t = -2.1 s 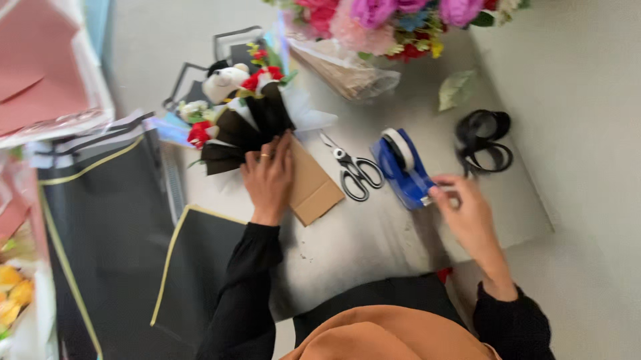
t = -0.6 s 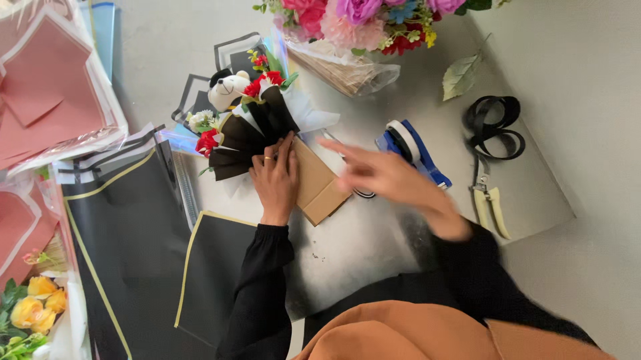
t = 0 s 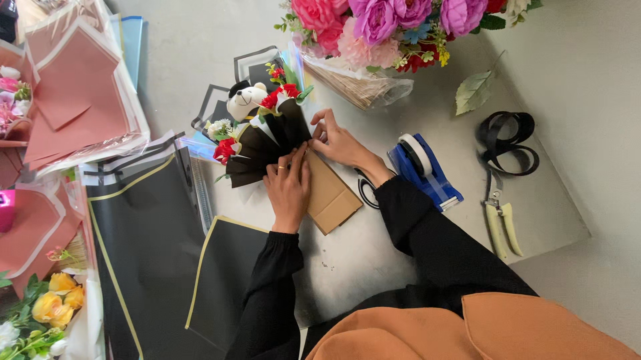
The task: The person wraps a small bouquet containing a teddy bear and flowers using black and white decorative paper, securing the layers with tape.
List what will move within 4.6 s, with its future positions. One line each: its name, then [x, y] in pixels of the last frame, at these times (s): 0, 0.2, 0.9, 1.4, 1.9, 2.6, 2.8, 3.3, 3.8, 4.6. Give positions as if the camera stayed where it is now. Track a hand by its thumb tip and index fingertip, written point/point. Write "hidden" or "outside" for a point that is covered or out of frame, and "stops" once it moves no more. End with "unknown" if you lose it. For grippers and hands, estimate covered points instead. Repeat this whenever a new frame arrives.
strip of clear tape: hidden hidden hidden hidden hidden hidden hidden [441, 189] [453, 199] [387, 206]
left hand: [305, 163]/[306, 146] [303, 162]/[307, 141] [303, 162]/[307, 146] [301, 163]/[306, 147] [300, 166]/[304, 148] [301, 166]/[304, 150] [303, 167]/[306, 151] [305, 164]/[310, 149] [304, 163]/[310, 147] [302, 177]/[297, 168]
right hand: [312, 143]/[314, 123] [313, 143]/[314, 123] [315, 142]/[319, 123] [327, 137]/[329, 131] [295, 109]/[292, 108] [298, 107]/[292, 93] [338, 130]/[338, 111] [449, 202]/[448, 188] [455, 199]/[454, 197] [399, 217]/[384, 212]

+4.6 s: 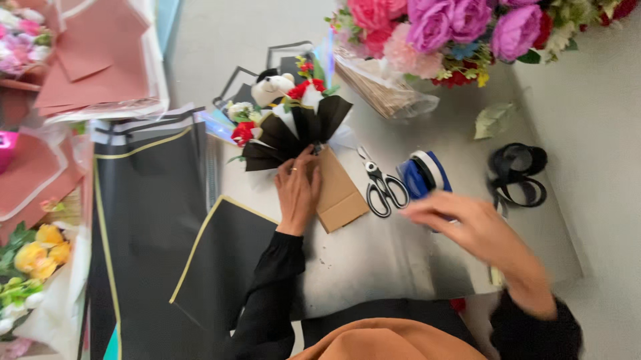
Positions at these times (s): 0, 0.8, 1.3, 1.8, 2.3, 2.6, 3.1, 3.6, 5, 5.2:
black pleated wrapping paper: [295, 135] [294, 130] [297, 129] [297, 131] [299, 130] [297, 131] [291, 134] [288, 138] [281, 146] [282, 145]
strip of clear tape: [406, 210] [319, 140] [319, 142] [319, 144] [319, 146] hidden hidden hidden hidden hidden
left hand: [318, 170]/[315, 160] [319, 168]/[313, 160] [321, 167]/[314, 158] [321, 166]/[314, 157] [319, 167]/[318, 154] [329, 166]/[328, 151] [337, 164]/[331, 145] [335, 166]/[328, 148] [326, 173]/[302, 152] [328, 174]/[301, 153]
right hand: [416, 222]/[401, 215] [319, 138]/[320, 121] [326, 135]/[322, 102] [324, 138]/[327, 128] [321, 149]/[324, 139] [348, 116]/[357, 90] [329, 105]/[332, 97] [307, 113]/[317, 102] [263, 130]/[266, 118] [264, 127]/[267, 114]

